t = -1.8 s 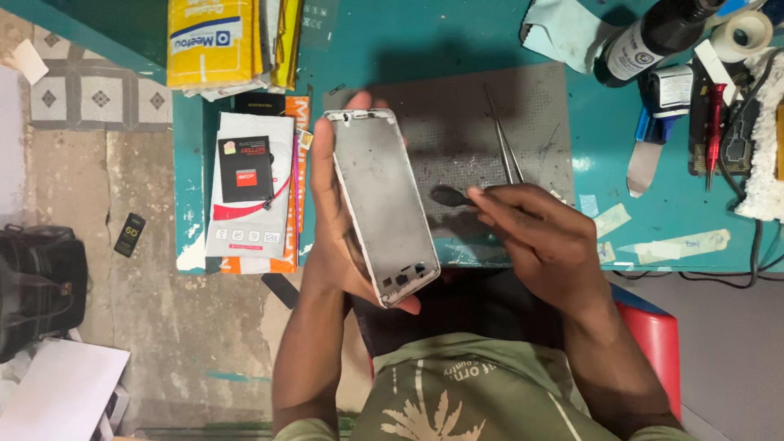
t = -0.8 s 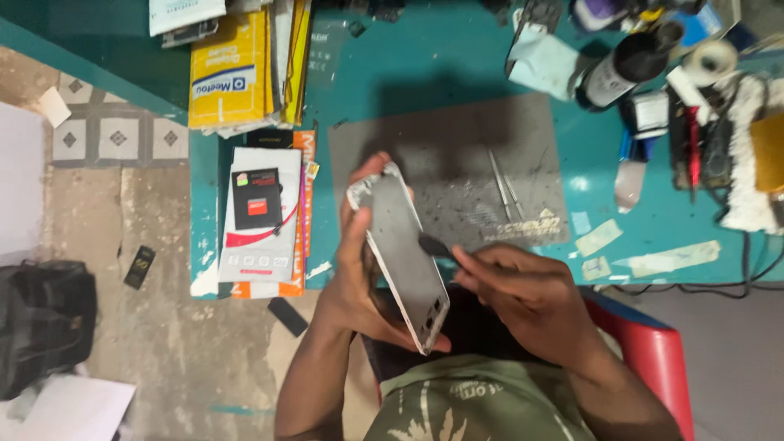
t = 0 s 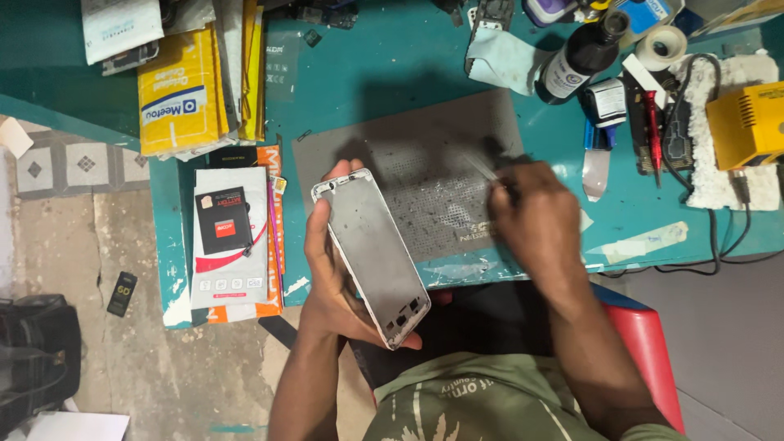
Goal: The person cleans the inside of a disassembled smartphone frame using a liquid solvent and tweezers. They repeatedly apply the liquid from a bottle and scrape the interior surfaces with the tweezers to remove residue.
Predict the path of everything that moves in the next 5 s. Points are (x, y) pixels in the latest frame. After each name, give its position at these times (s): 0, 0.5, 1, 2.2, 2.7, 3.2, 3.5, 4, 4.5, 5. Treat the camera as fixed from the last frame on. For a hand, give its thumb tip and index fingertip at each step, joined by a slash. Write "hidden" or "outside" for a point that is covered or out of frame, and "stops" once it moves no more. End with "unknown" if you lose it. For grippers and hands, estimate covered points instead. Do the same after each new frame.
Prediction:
white smartphone frame: (372, 257) (382, 267) (343, 258) (372, 216) (375, 230) (390, 247) (392, 253) (400, 253) (399, 254) (399, 262)
green and black toothbrush: (510, 187) (487, 216) (440, 283) (496, 96) stops
metal tweezers: (486, 172) (556, 139) stops
dark solvent bottle: (579, 59) (579, 59) (579, 59) (579, 59) (575, 50) (465, 135) (452, 150) (445, 155) (453, 155) (458, 153)
left hand: (421, 342)/(323, 202) (418, 366)/(329, 207) (392, 351)/(287, 205) (431, 285)/(306, 185) (433, 294)/(311, 191) (437, 317)/(326, 206) (440, 319)/(330, 210) (440, 321)/(342, 213) (442, 322)/(341, 214) (437, 337)/(340, 223)
right hand: (495, 189)/(504, 175) (488, 218)/(457, 163) (466, 293)/(412, 269) (541, 83)/outside (530, 77)/outside (480, 165)/(446, 134) (474, 173)/(434, 146) (464, 177)/(423, 157) (467, 182)/(428, 158) (470, 188)/(436, 154)

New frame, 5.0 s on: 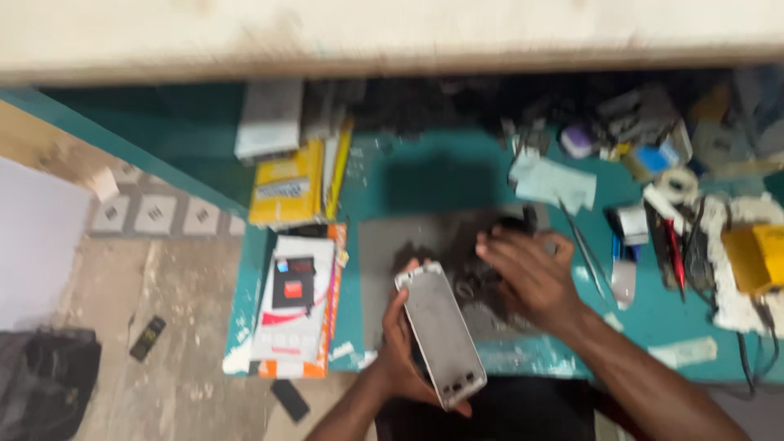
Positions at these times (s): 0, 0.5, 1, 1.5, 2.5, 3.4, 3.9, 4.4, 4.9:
white smartphone frame: (441, 334) (441, 338) (445, 338) (445, 339) (444, 338) (442, 332) (438, 328) (434, 327) (430, 323)
dark solvent bottle: (496, 251) (509, 241) (513, 244) (517, 244) (520, 245) (516, 246) (514, 249) (512, 253) (510, 256)
left hand: (465, 417)/(399, 291) (456, 431)/(411, 290) (459, 434)/(418, 290) (457, 437)/(418, 289) (454, 440)/(417, 287) (461, 429)/(416, 286) (459, 426)/(410, 285) (458, 422)/(403, 285) (460, 414)/(398, 283)
right hand: (503, 282)/(482, 249) (506, 259)/(486, 242) (494, 256)/(484, 251) (490, 263)/(482, 255) (494, 266)/(481, 255) (496, 266)/(481, 258) (493, 270)/(478, 262) (489, 274)/(475, 272) (485, 283)/(472, 278)

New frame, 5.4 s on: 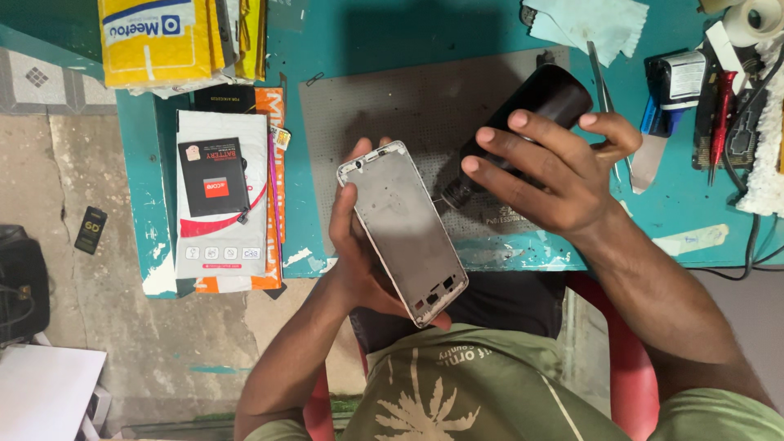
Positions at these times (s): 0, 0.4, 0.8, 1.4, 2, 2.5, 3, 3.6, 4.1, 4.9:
white smartphone frame: (402, 233) (395, 229) (389, 221) (374, 207) (359, 200) (353, 195) (359, 198) (402, 202) (414, 212) (427, 235)
metal tweezers: (609, 113) (609, 113) (609, 113) (609, 113) (609, 113) (609, 113) (609, 113) (609, 113) (609, 113) (605, 178)
dark solvent bottle: (526, 129) (520, 134) (520, 138) (518, 143) (519, 145) (523, 145) (516, 148) outside stops
left hand: (448, 329)/(344, 187) (445, 320)/(328, 185) (445, 310)/(321, 185) (443, 289)/(298, 173) (442, 266)/(277, 177) (438, 262)/(275, 179) (437, 268)/(286, 177) (454, 275)/(351, 154) (451, 296)/(374, 163) (446, 318)/(403, 175)
right hand: (489, 168)/(467, 167) (488, 176)/(465, 178) (487, 177)/(465, 181) (488, 175)/(463, 179) (490, 174)/(464, 180) (491, 174)/(470, 180) (496, 157)/(474, 164) outside (559, 123)/(587, 106) (555, 193)/(552, 175)

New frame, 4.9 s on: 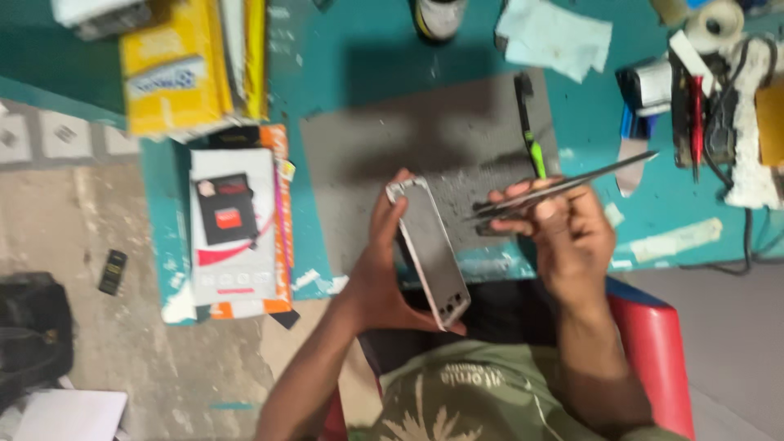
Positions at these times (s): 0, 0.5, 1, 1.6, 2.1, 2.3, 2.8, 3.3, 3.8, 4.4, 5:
white smartphone frame: (429, 252) (427, 249) (408, 232) (404, 221) stops
metal tweezers: (564, 186) (522, 233) (518, 261) (507, 288) (512, 288) (516, 285) (502, 255) (486, 217) (476, 203) (472, 206) (468, 184)
left hand: (455, 332)/(402, 200) (463, 323)/(393, 201) (446, 294)/(378, 184) (446, 292)/(375, 171) (441, 286)/(372, 168) stops
right hand: (544, 207)/(540, 191) (495, 225)/(507, 201) (500, 261)/(501, 235) (490, 294)/(495, 281) (484, 296)/(488, 283) (480, 293)/(485, 281) (460, 265)/(462, 242) (445, 230)/(447, 205) (436, 212)/(436, 182) (432, 217)/(431, 186) (430, 194)/(428, 168)

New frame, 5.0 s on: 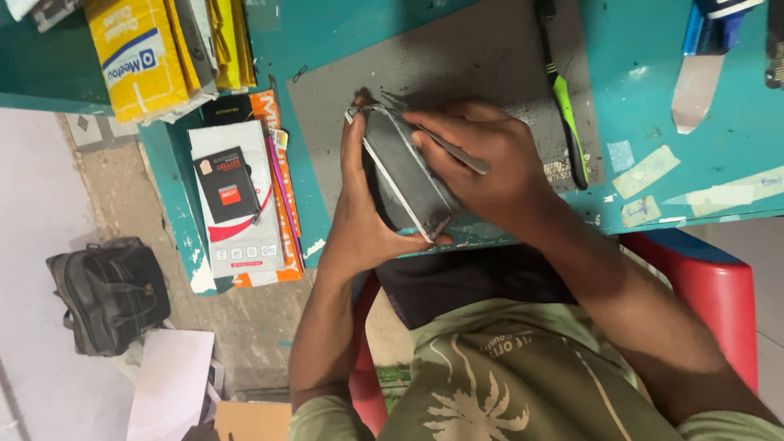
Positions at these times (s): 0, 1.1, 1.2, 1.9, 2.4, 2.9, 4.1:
white smartphone frame: (401, 172) (398, 171) (398, 171) (399, 170) (398, 171) (398, 171) (419, 288)
green and black toothbrush: (561, 91) (561, 91) (561, 91) (561, 91) (561, 91) (561, 91) (524, 251)
metal tweezers: (435, 137) (439, 123) (442, 122) (443, 120) (444, 116) (457, 116) (429, 141)
left hand: (447, 247)/(354, 119) (446, 244)/(349, 118) (446, 245)/(348, 117) (447, 243)/(348, 117) (447, 242)/(348, 116) (445, 243)/(346, 119) (461, 378)/(346, 286)
right hand: (419, 144)/(413, 114) (418, 131)/(413, 103) (417, 131)/(412, 102) (421, 126)/(417, 101) (424, 122)/(416, 98) (429, 131)/(429, 90) (516, 251)/(512, 227)

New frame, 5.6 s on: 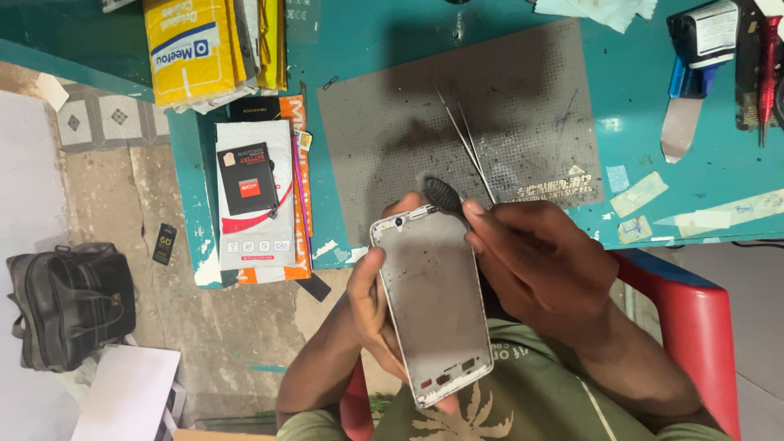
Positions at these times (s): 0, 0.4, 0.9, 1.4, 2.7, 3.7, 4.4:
white smartphone frame: (431, 304) (425, 289) (403, 262) (386, 213) (371, 241) (368, 236) (365, 237)
green and black toothbrush: (490, 230) (539, 166) (628, 117) stops
metal tweezers: (467, 147) (467, 147) (467, 147) (467, 147) (516, 182) (489, 242) (494, 232)
left hand: (446, 406)/(368, 248) (432, 402)/(364, 232) (354, 345)/(398, 176) (425, 269)/(321, 175) (388, 261)/(368, 212) (359, 264)/(368, 204) (366, 268)/(365, 203)
right hand: (473, 236)/(472, 208) (523, 168)/(527, 136) (451, 252)/(460, 229) (430, 246)/(427, 227) (489, 197)/(498, 172) (442, 274)/(444, 244) (442, 268)/(442, 238)

